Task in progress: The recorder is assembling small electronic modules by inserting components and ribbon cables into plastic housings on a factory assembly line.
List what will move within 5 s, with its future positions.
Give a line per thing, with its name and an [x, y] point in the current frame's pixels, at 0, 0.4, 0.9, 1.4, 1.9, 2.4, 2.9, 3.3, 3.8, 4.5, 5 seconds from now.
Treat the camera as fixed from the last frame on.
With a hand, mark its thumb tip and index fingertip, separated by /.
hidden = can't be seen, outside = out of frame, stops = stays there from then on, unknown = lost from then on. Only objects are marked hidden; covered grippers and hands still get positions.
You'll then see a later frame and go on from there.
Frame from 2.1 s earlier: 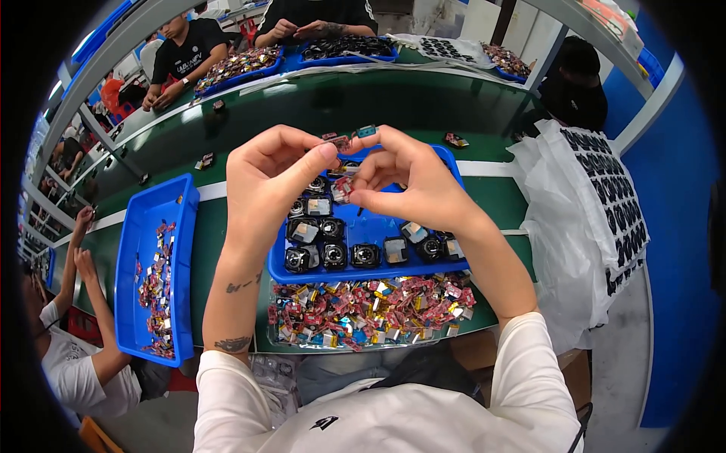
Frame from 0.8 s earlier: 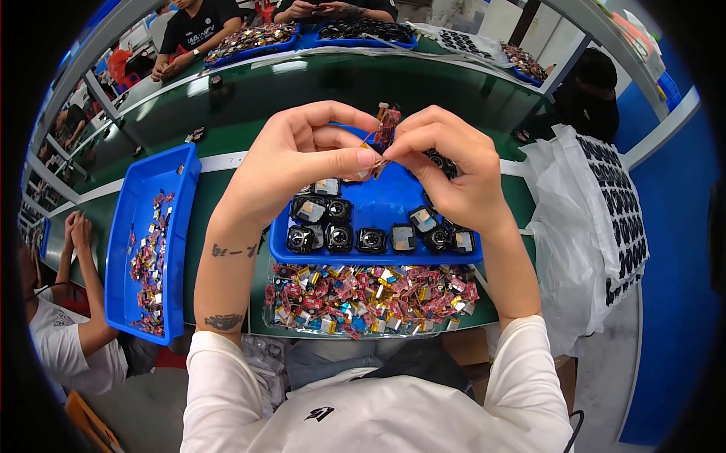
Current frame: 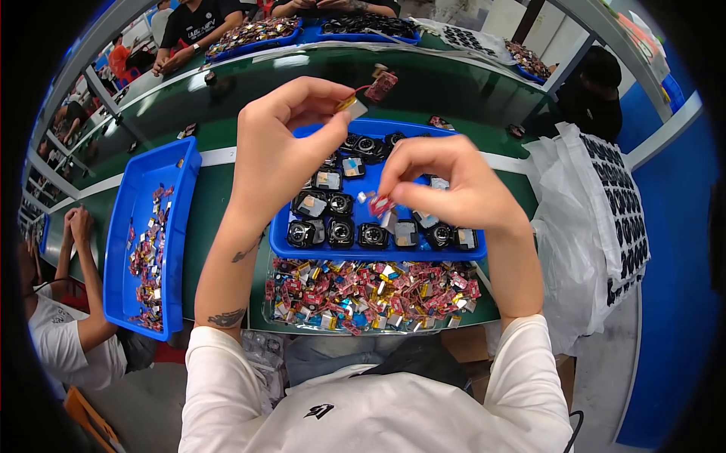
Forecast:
red circuit board with wired battery: [381, 85] [410, 112] [390, 130] [363, 137] [348, 138] [350, 141] [335, 122] [329, 123] [338, 131] [340, 139] [342, 138]
black plastic housing: hidden hidden hidden hidden hidden hidden hidden [433, 190] [361, 209] [398, 140] [385, 144]
left hand: [348, 114]/[348, 98] [373, 139]/[371, 120] [379, 149]/[395, 107] [374, 141]/[369, 130] [376, 146]/[374, 143] [384, 147]/[384, 148] [366, 128]/[369, 124] [364, 129]/[364, 128] [372, 136]/[368, 135] [376, 143]/[371, 144] [371, 135]/[363, 137]
right hand: [399, 195]/[389, 194] [410, 127]/[387, 121] [399, 151]/[399, 148] [412, 128]/[401, 134] [411, 137]/[407, 128] [413, 144]/[408, 119] [432, 172]/[416, 161] [441, 174]/[439, 164] [388, 191]/[384, 173] [402, 137]/[387, 112] [392, 141]/[384, 120]

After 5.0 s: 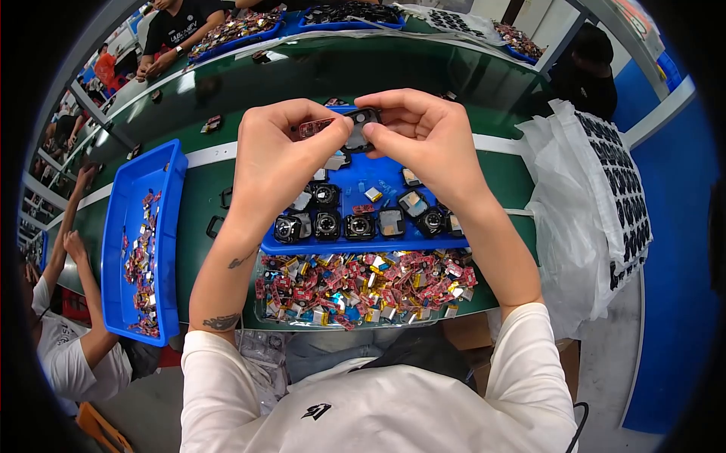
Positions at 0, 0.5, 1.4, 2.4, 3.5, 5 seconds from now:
red circuit board with wired battery: [316, 128] [313, 128] [347, 114] [376, 113] [474, 95] [474, 113]
black plastic housing: [361, 130] [359, 132] [369, 119] [388, 110] [478, 94] [476, 114]
left hand: [346, 122]/[340, 125] [343, 120]/[337, 126] [347, 119]/[341, 116] [368, 126]/[368, 119] [295, 83]/[296, 78] [303, 79]/[304, 92]
right hand: [369, 126]/[360, 105] [365, 127]/[356, 110] [381, 104]/[380, 90] [393, 108]/[396, 95] [477, 88]/[476, 86] [386, 204]/[374, 192]

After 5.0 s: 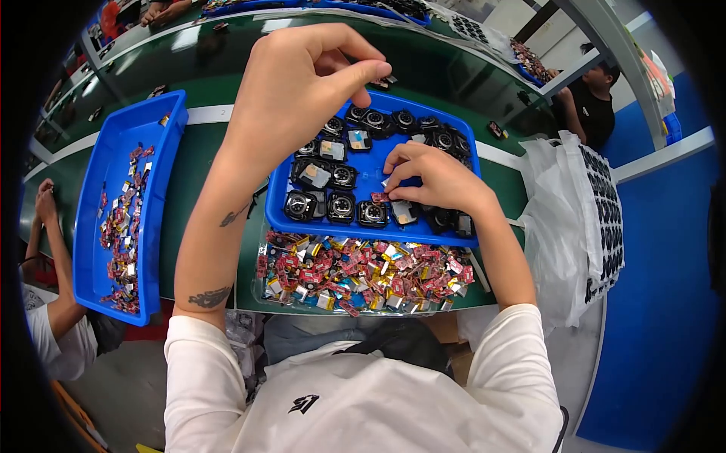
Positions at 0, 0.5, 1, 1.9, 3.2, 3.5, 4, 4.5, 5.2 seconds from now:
red circuit board with wired battery: [379, 197] [382, 193] [390, 157] [462, 134] [430, 132] [410, 124] [416, 129] [404, 116] [392, 114]
black plastic housing: [372, 214] [372, 214] [372, 214] [372, 214] [372, 214] [372, 214] [372, 214] [372, 214] [414, 148]
left hand: [386, 59]/[374, 72] [387, 85]/[366, 100] [395, 99]/[377, 113] [428, 124]/[434, 110] [424, 129]/[434, 117] [417, 127]/[413, 117] [430, 137]/[425, 134] [420, 127]/[420, 124] [415, 123]/[404, 125]
right hand: [399, 195]/[389, 182] [389, 193]/[385, 180] [402, 170]/[399, 159] [464, 140]/[457, 134] [442, 149]/[440, 129] [442, 130]/[433, 125] [458, 142]/[450, 144] [416, 153]/[412, 134] [392, 161]/[398, 150]

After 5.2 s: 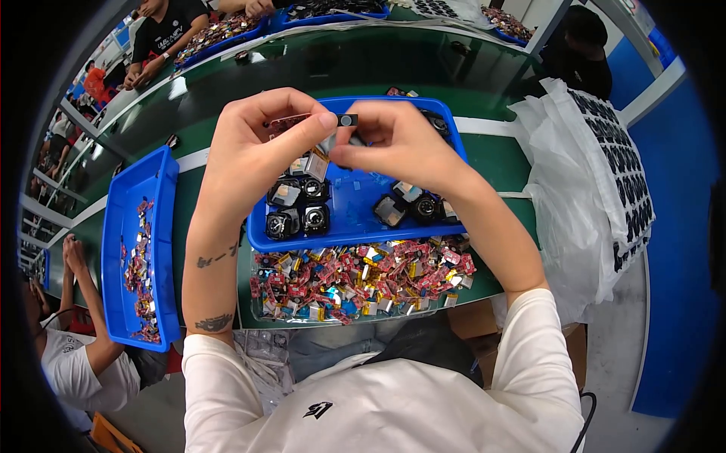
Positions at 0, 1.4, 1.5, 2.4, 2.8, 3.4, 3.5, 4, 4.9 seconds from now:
red circuit board with wired battery: [290, 122] [307, 131] [344, 112] [351, 108] [370, 78] [476, 98] [468, 99] [419, 116] hidden
black plastic housing: [354, 143] [355, 132] [360, 115] [367, 108] [379, 75] [478, 97] [470, 99] [419, 117] hidden
red circuit board with wired battery: hidden hidden hidden hidden hidden hidden hidden [329, 260] [347, 145]
left hand: [329, 120]/[326, 125] [336, 123]/[332, 113] [333, 118]/[330, 107] [337, 108]/[318, 108] [310, 87]/[306, 109] [283, 66]/[282, 100] [292, 65]/[287, 101] [323, 86]/[314, 115] [323, 154]/[303, 147]
right hand: [335, 163]/[343, 150] [357, 122]/[334, 104] [368, 105]/[347, 90] [361, 111]/[353, 92] [393, 74]/[385, 60] [479, 92]/[482, 92] [462, 89]/[465, 84] [350, 264]/[341, 255] [355, 139]/[347, 132]

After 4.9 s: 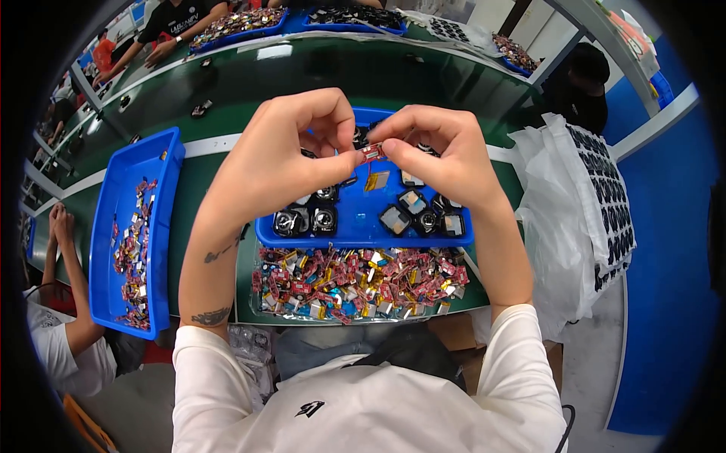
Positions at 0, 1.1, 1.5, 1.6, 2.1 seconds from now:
red circuit board with wired battery: [371, 153] [380, 139] [367, 140] [365, 139] [363, 134]
left hand: [356, 158]/[339, 149] [378, 155]/[371, 143] [385, 149]/[378, 138] [385, 143]/[376, 135] [392, 140]/[385, 133]
right hand: [386, 149]/[378, 141] [415, 120]/[405, 114] [413, 118]/[406, 116] [413, 118]/[405, 115] [423, 117]/[410, 115]

